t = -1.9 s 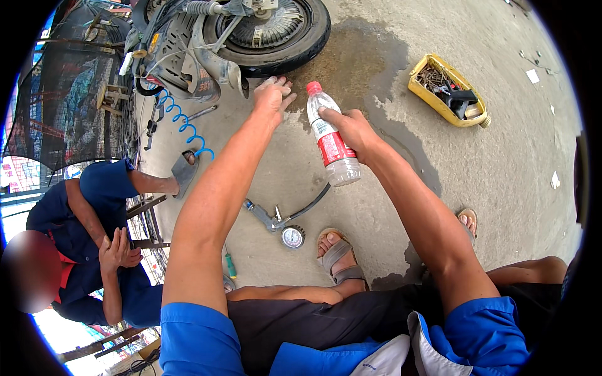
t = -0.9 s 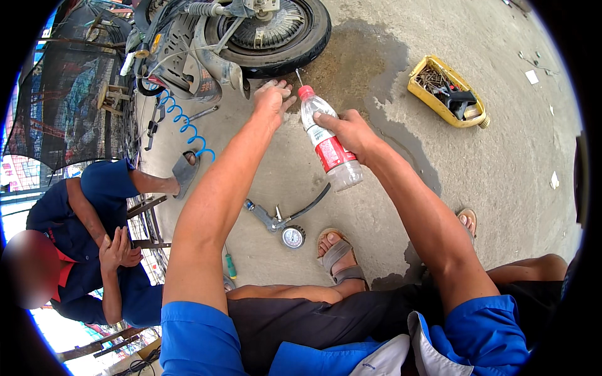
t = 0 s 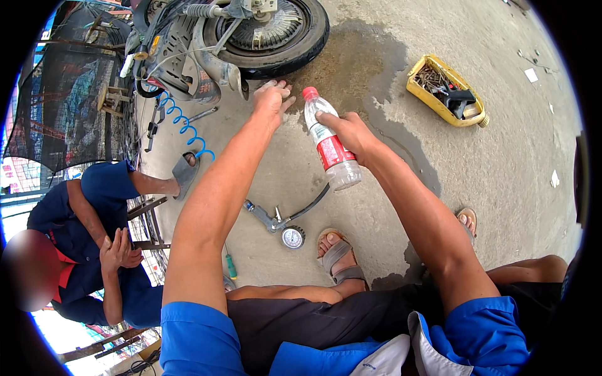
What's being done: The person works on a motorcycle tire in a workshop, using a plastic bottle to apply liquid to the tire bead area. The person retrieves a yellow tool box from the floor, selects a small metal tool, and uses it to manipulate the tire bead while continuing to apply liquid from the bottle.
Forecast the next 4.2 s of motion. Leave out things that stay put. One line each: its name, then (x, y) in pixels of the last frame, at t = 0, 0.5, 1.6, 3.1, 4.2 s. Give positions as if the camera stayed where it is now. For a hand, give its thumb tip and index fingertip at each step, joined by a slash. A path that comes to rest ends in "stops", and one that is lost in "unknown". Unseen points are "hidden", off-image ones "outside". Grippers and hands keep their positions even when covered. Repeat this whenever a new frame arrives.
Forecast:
clear plastic bottle with red cap and label: (330, 140) (330, 140) (324, 138) (356, 121) (521, 124)
left hand: (288, 92)/(274, 81) (288, 93)/(274, 81) (286, 95)/(273, 78) (295, 99)/(277, 79) (312, 96)/(306, 85)
right hand: (319, 118)/(323, 133) (320, 117)/(323, 132) (316, 115)/(320, 130) (352, 106)/(357, 116) (519, 114)/(525, 120)

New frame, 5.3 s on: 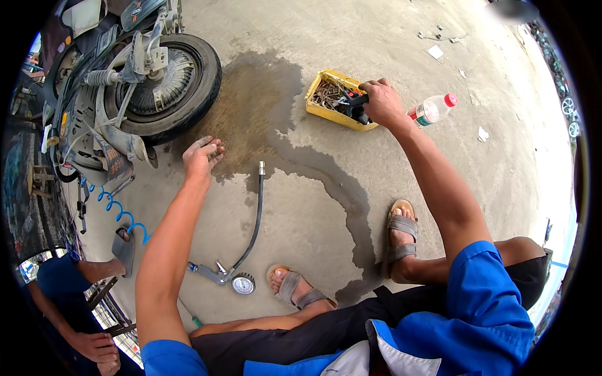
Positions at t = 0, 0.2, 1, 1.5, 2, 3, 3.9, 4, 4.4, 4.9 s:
black T-handle tire tool with metal needle: (356, 100) (355, 95) (347, 76) (334, 81) (338, 88) stops
black-gray pistol-grip tire tool: hidden hidden (366, 112) (366, 112) (366, 112) (366, 112) (359, 104) (360, 104) (353, 112) (350, 114)
left hand: (214, 145)/(212, 138) (209, 148)/(208, 141) (210, 152)/(208, 145) (208, 155)/(206, 148) (209, 155)/(207, 148) (224, 150)/(223, 144) (219, 152)/(218, 147) stops
right hand: (372, 101)/(366, 93) (370, 97)/(362, 93) (361, 83)/(352, 72) (346, 89)/(341, 76) (366, 94)/(369, 94) (366, 100)/(367, 103) (362, 108)/(349, 101) (363, 108)/(350, 100) (366, 119)/(368, 112) (381, 104)/(381, 100)

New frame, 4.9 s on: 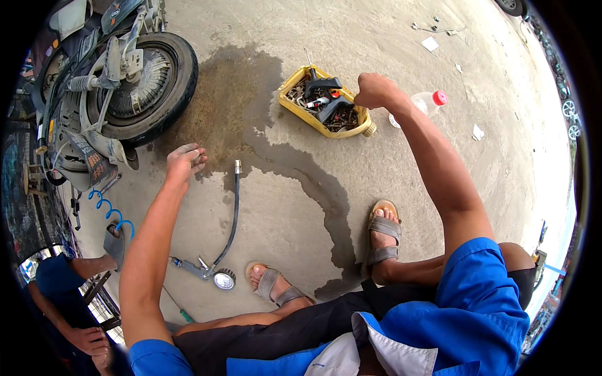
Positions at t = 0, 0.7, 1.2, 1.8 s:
left hand: (197, 150)/(197, 145) (197, 152)/(197, 146) (192, 157)/(192, 151) (183, 165)/(184, 159)
right hand: (365, 99)/(366, 94) (345, 109)/(348, 103) (300, 127)/(309, 118) (251, 170)/(259, 160)

